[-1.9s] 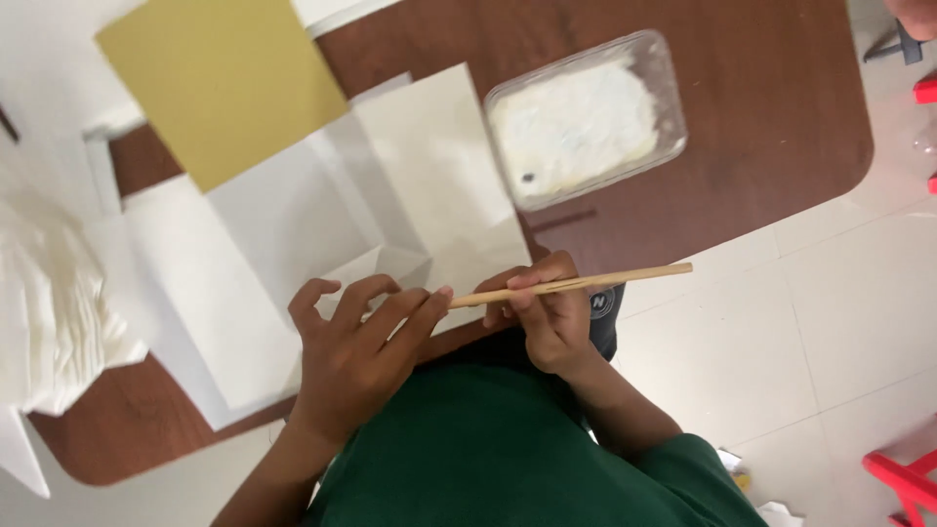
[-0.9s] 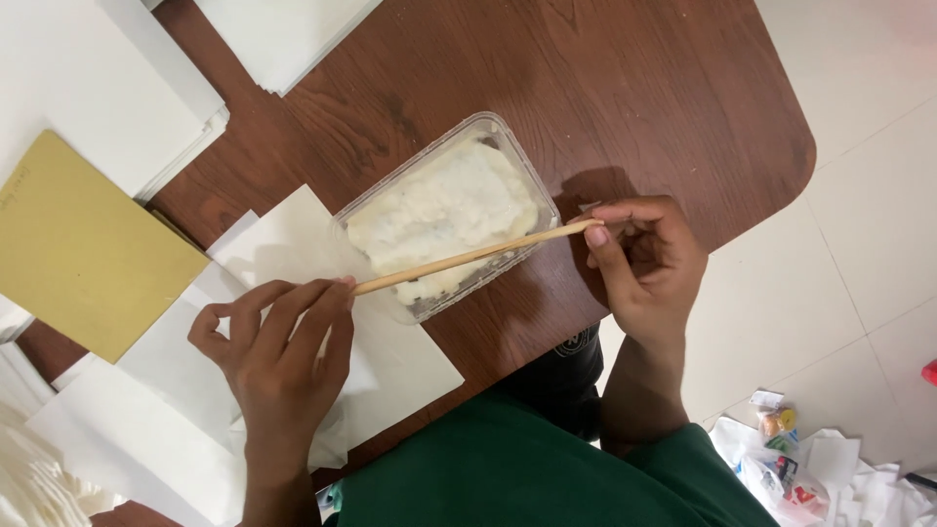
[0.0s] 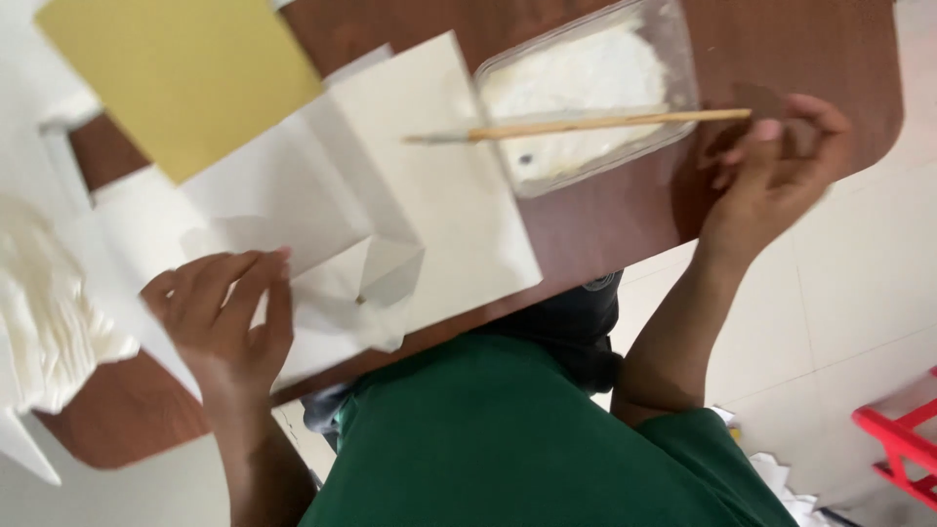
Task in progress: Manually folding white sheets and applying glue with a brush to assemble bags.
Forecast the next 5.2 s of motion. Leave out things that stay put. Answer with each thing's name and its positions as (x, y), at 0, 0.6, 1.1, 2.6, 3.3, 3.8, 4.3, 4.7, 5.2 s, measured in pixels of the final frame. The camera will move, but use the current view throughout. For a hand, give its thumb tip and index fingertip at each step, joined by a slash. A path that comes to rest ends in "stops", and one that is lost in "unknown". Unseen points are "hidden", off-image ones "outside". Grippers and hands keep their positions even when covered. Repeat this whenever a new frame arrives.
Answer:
left hand: (270, 254)/(286, 258) (313, 312)/(316, 287) (343, 345)/(326, 327) (328, 324)/(339, 307) (337, 320)/(347, 294) (320, 320)/(320, 291) (321, 324)/(322, 297) (320, 330)/(320, 297) (334, 296)/(315, 294)
right hand: (774, 123)/(789, 115) (404, 340)/(396, 336) (382, 328)/(382, 330) (366, 284)/(381, 281) (363, 276)/(385, 277) (348, 285)/(387, 276) (360, 305)/(387, 272) (375, 297)/(380, 274) (336, 289)/(352, 242)

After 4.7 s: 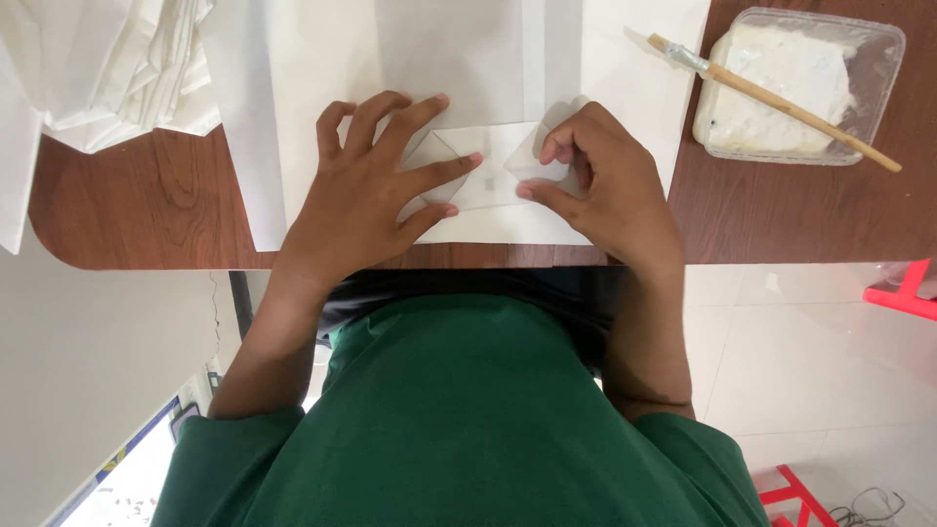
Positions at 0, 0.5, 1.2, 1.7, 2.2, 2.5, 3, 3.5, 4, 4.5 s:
white paper bag: (480, 70) (477, 70) (485, 80) (482, 80) (493, 90) (488, 106) (466, 156) (605, 177) (725, 78) (435, 63)
yellow cardboard template: hidden hidden hidden hidden outside outside outside outside (454, 35) outside
left hand: (454, 197)/(475, 163) (477, 171)/(469, 158) (473, 201)/(481, 189) (470, 197)/(474, 190) (462, 196)/(468, 197) (439, 175)/(433, 167) outside outside (380, 5)/outside (460, 288)/(455, 246)
right hand: (519, 189)/(548, 165) (484, 164)/(529, 122) (545, 204)/(553, 182) (552, 192)/(581, 168) (533, 246)/(496, 197) (517, 214)/(503, 261) (557, 268)/(542, 295) (683, 279)/(674, 238) (673, 270)/(678, 226) (520, 228)/(512, 233)

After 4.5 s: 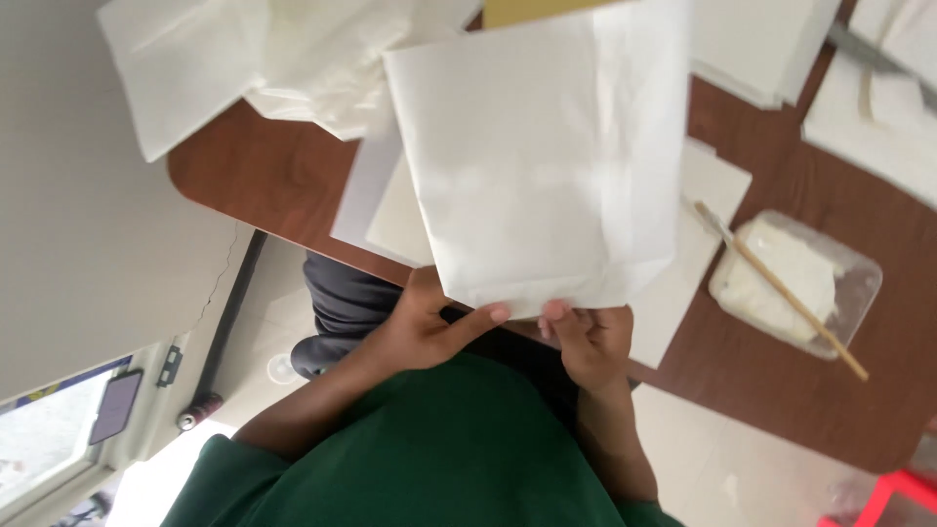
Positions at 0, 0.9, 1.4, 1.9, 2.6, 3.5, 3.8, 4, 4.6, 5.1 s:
white paper bag: (542, 161) outside stops
yellow cardboard template: (534, 9) (534, 119) (559, 130) (587, 139) (658, 84) (617, 95) (622, 97) (624, 97) (616, 109) (620, 99)
white paper sheet: (392, 205) (392, 205) (392, 205) (392, 205) (499, 182) (473, 256) (470, 193) stops
left hand: (504, 326)/(512, 292) (441, 147)/(432, 155) (454, 133)/(444, 138) (438, 176)/(432, 155) (386, 158)/(378, 139) (411, 185)/(403, 207) (463, 194)/(446, 218) (470, 184)/(449, 200) (462, 164)/(449, 182) (419, 168)/(389, 154)
right hand: (558, 304)/(547, 307) (589, 283)/(582, 274) (560, 299)/(568, 278) (613, 312)/(606, 313) (637, 309)/(638, 298) (558, 271)/(581, 242) (560, 268)/(585, 242) (563, 270)/(586, 247) (564, 277)/(591, 248) (585, 272)/(579, 248)

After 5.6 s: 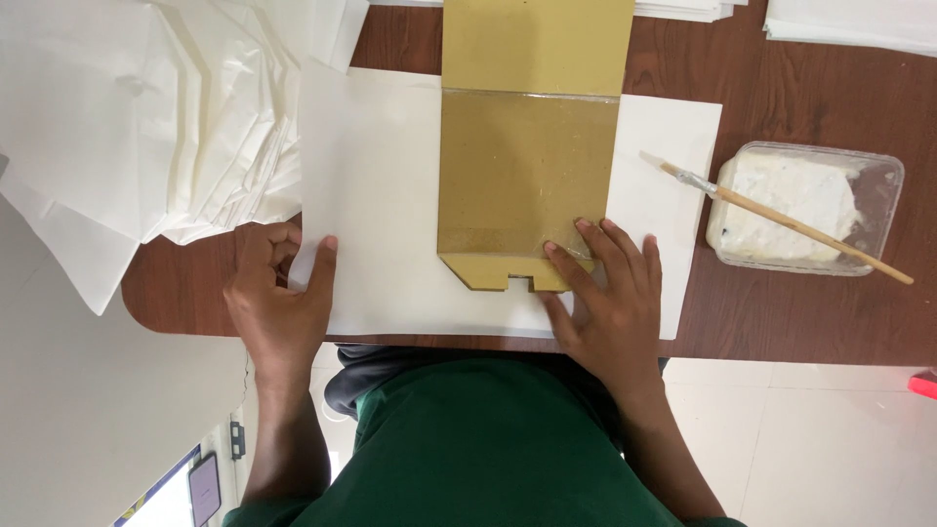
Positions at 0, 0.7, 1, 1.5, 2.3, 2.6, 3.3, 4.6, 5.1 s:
yellow cardboard template: (530, 97) (530, 97) (530, 97) (530, 97) (530, 97) (530, 97) (509, 82) (587, 228) (587, 228)
white paper sheet: (427, 212) (443, 190) (503, 209) (516, 220) (511, 220) (514, 226) (510, 234) (509, 238) (512, 228)
left hand: (323, 241)/(304, 239) (437, 267)/(434, 254) (549, 297)/(553, 266) (539, 265)/(548, 168) (533, 298)/(561, 164) (527, 299)/(558, 170) (520, 296)/(550, 176) (506, 186)/(540, 159) unknown
right hand: (544, 286)/(548, 251) (535, 294)/(558, 241) (540, 298)/(567, 236) (543, 301)/(549, 255) (572, 287)/(568, 254) (580, 285)/(571, 256) (564, 1)/outside (464, 162)/(445, 179) (455, 348)/(435, 283)

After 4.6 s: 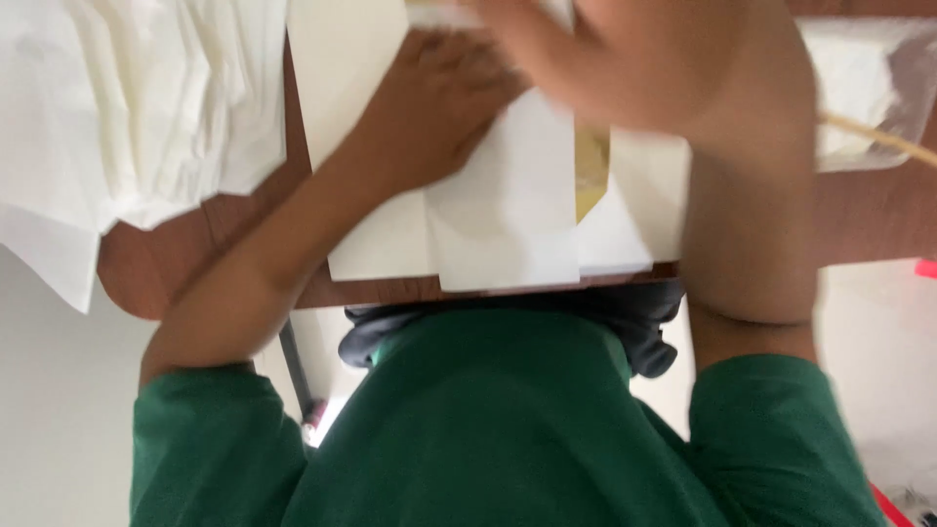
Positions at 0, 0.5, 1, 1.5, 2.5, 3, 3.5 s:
white paper sheet: (505, 168) (507, 157) (518, 174) (526, 137) (514, 136) stops
right hand: (443, 70)/(422, 101) (462, 298)/(430, 230) (592, 266)/(586, 242) (602, 244)/(647, 194) (589, 224)/(599, 234) (583, 164)/(596, 183) (574, 153)/(584, 177)

